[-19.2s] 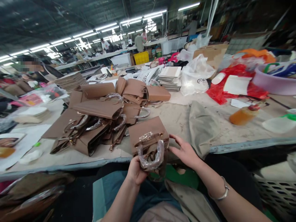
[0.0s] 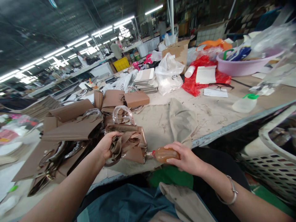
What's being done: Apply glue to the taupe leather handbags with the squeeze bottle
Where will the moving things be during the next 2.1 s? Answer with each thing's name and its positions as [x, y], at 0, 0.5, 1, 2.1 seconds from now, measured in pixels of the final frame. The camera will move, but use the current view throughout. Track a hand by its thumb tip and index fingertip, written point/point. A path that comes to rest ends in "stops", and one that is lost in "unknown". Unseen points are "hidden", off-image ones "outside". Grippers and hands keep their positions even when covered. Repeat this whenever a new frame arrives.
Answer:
taupe leather handbag: [129, 143] [108, 129] [126, 142] [131, 156]
amber glue squeeze bottle: [165, 155] [193, 136] [220, 117] [220, 117]
left hand: [122, 137]/[127, 135] [101, 149]/[104, 149] [115, 157]/[117, 154] [123, 191]/[132, 185]

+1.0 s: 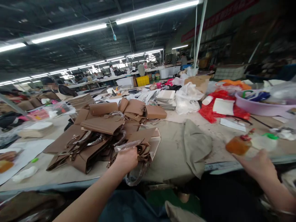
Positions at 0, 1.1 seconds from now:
taupe leather handbag: [144, 145] [148, 158]
left hand: [133, 155]/[134, 153] [137, 186]/[143, 186]

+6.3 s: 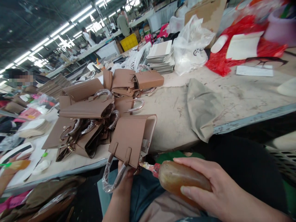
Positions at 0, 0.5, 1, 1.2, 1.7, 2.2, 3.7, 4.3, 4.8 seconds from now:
amber glue squeeze bottle: [181, 179] [182, 174] [181, 176] [184, 175] [182, 176] [181, 170] [184, 140] [183, 152] [182, 146]
right hand: [184, 181]/[173, 162] [185, 178]/[175, 159] [184, 181]/[174, 162] [185, 178]/[176, 161] [184, 181]/[175, 161] [184, 177]/[176, 157] [185, 143]/[181, 135] [185, 152]/[179, 144] [184, 147]/[179, 140]

